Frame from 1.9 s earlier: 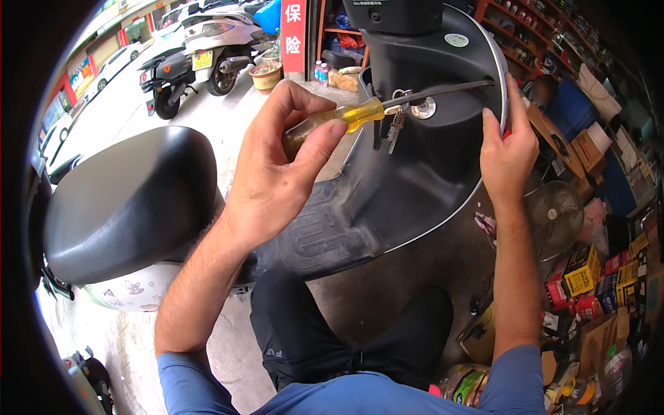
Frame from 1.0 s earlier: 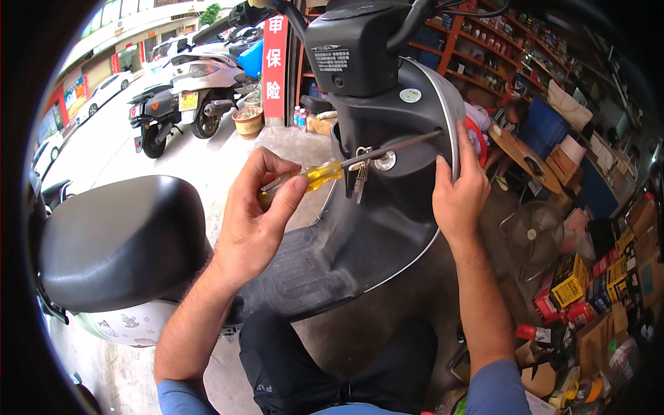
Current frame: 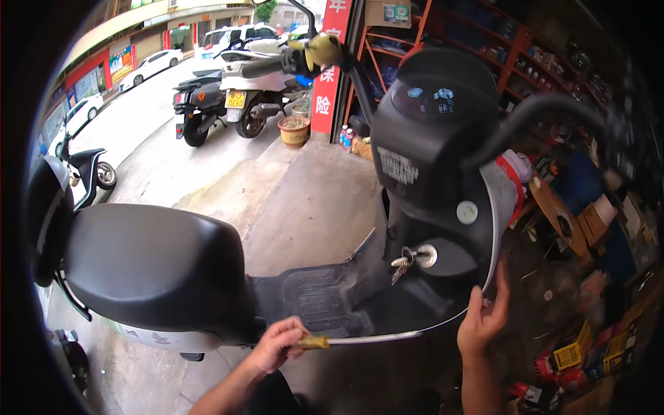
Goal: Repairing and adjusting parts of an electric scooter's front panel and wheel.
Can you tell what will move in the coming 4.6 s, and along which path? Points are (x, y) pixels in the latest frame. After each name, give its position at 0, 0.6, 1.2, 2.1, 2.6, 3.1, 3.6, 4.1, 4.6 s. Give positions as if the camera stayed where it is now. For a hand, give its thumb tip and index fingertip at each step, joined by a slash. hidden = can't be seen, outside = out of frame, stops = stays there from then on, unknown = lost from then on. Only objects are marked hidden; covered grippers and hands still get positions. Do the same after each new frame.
yellow-handled screwdriver: (320, 342) outside (290, 409) outside outside outside outside outside hidden
black scooter throttle grip: (638, 156) (638, 156) (596, 207) (595, 228) (592, 212) (587, 201) (556, 197) (573, 185) (580, 215)
left hand: (300, 331)/(303, 337) outside (242, 408)/(244, 413) outside outside outside outside outside outside
right hand: (481, 291)/(500, 262) (502, 353)/(492, 338) (621, 181)/(627, 142) (630, 252)/(619, 242) (625, 239)/(621, 235) (618, 237)/(616, 233) (588, 229)/(585, 205) (615, 216)/(611, 215) (617, 244)/(609, 226)

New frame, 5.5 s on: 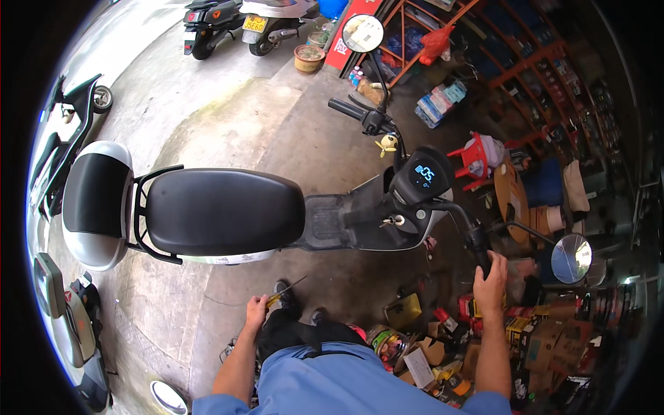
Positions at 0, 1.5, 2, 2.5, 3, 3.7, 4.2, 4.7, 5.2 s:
yellow-handled screwdriver: hidden (262, 329) (265, 359) (268, 405) hidden hidden (418, 355) (449, 304) (448, 237)
left hand: (265, 295)/(266, 302) (261, 340)/(269, 339) (273, 367)/(282, 360) (281, 395)/(281, 385) (296, 406)/(289, 407) (260, 373)/(257, 359) (340, 335)/(343, 326) (437, 260)/(435, 259) (393, 299)/(392, 294)
right hand: (480, 267)/(489, 253) (329, 100)/(333, 88) (273, 132)/(269, 126) (268, 395)/(274, 392) (271, 404)/(270, 402) (312, 336)/(309, 332) (409, 363)/(410, 360) (441, 306)/(440, 307) (448, 248)/(447, 247)

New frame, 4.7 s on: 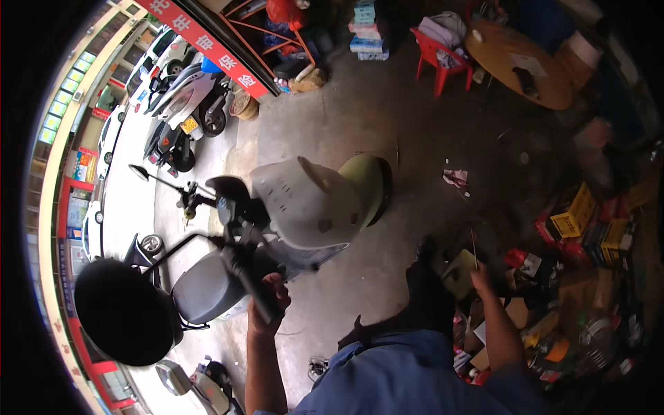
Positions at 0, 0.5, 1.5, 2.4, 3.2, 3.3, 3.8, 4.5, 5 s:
yellow-handled screwdriver: (476, 257) (408, 171) (382, 114) hidden (375, 174) stops
brake cable end with spring: hidden hidden hidden (376, 202) (384, 214) (386, 214) (382, 212) (381, 207) (379, 203)
left hand: (257, 290)/(274, 283) (342, 307)/(348, 299) (342, 171)/(337, 172) (358, 179)/(354, 177) (380, 199)/(379, 197) (382, 203)/(380, 201) (422, 189)/(421, 189) (405, 193)/(405, 197) (388, 199)/(389, 207)
right hand: (464, 266)/(465, 266) (415, 199)/(414, 198) (403, 125)/(403, 124) (375, 189)/(378, 191) (387, 209)/(387, 212) (388, 210)/(387, 214) (385, 208)/(383, 212) (383, 204)/(381, 208) (382, 201)/(381, 205)

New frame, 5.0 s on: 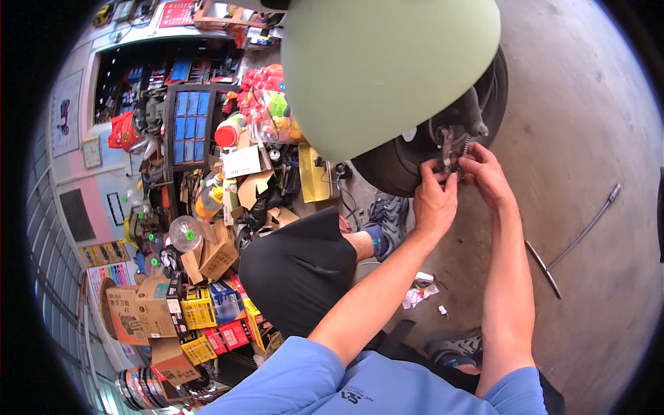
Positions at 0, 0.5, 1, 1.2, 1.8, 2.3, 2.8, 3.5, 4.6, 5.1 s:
left hand: (452, 176)/(436, 162) (447, 172)/(437, 165) (450, 172)/(441, 165) (450, 172)/(440, 165) (447, 169)/(440, 163) (441, 171)/(433, 166) (444, 171)/(435, 167) (277, 155)/(278, 156) (324, 145)/(321, 147) (388, 192)/(390, 200)
right hand: (461, 161)/(458, 152) (460, 161)/(457, 151) (460, 160)/(457, 151) (460, 159)/(457, 149) (456, 155)/(461, 151) (452, 146)/(457, 147) (451, 147)/(458, 150) (466, 162)/(463, 160) (416, 210)/(418, 212) (393, 193)/(394, 194)

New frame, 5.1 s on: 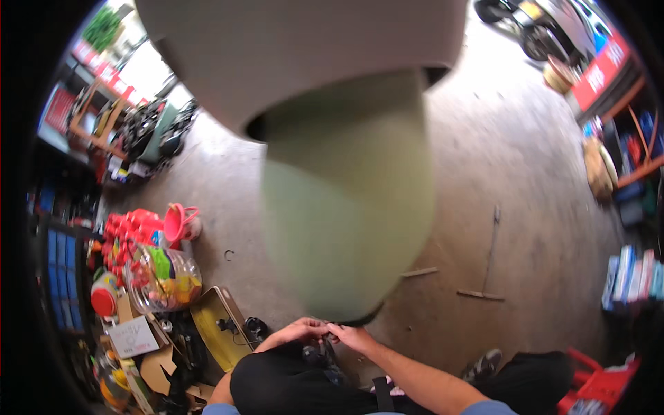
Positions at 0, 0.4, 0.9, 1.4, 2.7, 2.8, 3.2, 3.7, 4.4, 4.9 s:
brake cable end with spring: hidden (390, 270) (390, 270) (388, 273) (382, 278) (380, 277) (375, 276) (373, 274) (374, 274) (380, 277)
small brake adjusting nut: (328, 329) (345, 310) (369, 281) (369, 272) (367, 284) (366, 283) (364, 282) (365, 281) (369, 282) (377, 281)
left hand: (325, 328)/(329, 334) (330, 352)/(330, 344) (381, 273)/(424, 245) (376, 261)/(407, 239) (382, 259)/(413, 240) (381, 258)/(412, 240) (382, 257)/(413, 239) (381, 257)/(413, 238) (390, 257)/(413, 240) (388, 256)/(415, 239)
right hand: (326, 326)/(325, 327) (378, 313)/(375, 310) (382, 280)/(374, 277) (376, 267)/(370, 264) (371, 280)/(369, 282) (369, 280)/(366, 281) (364, 280)/(365, 281) (364, 278)/(365, 277) (371, 278)/(368, 279) (389, 276)/(386, 273)

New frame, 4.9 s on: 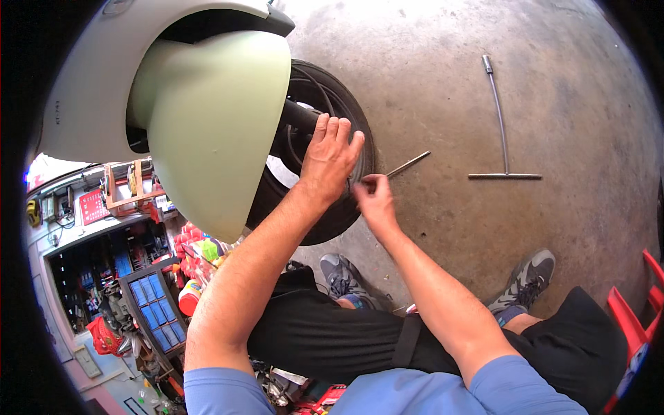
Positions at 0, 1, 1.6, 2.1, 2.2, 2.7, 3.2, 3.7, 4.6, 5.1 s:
right hand: (366, 180)/(366, 179) (358, 188)/(365, 186) (358, 187)/(365, 184) (360, 186)/(369, 182) (353, 189)/(361, 181) (357, 185)/(364, 179) (361, 183)/(367, 178) (358, 182)/(361, 175) stops

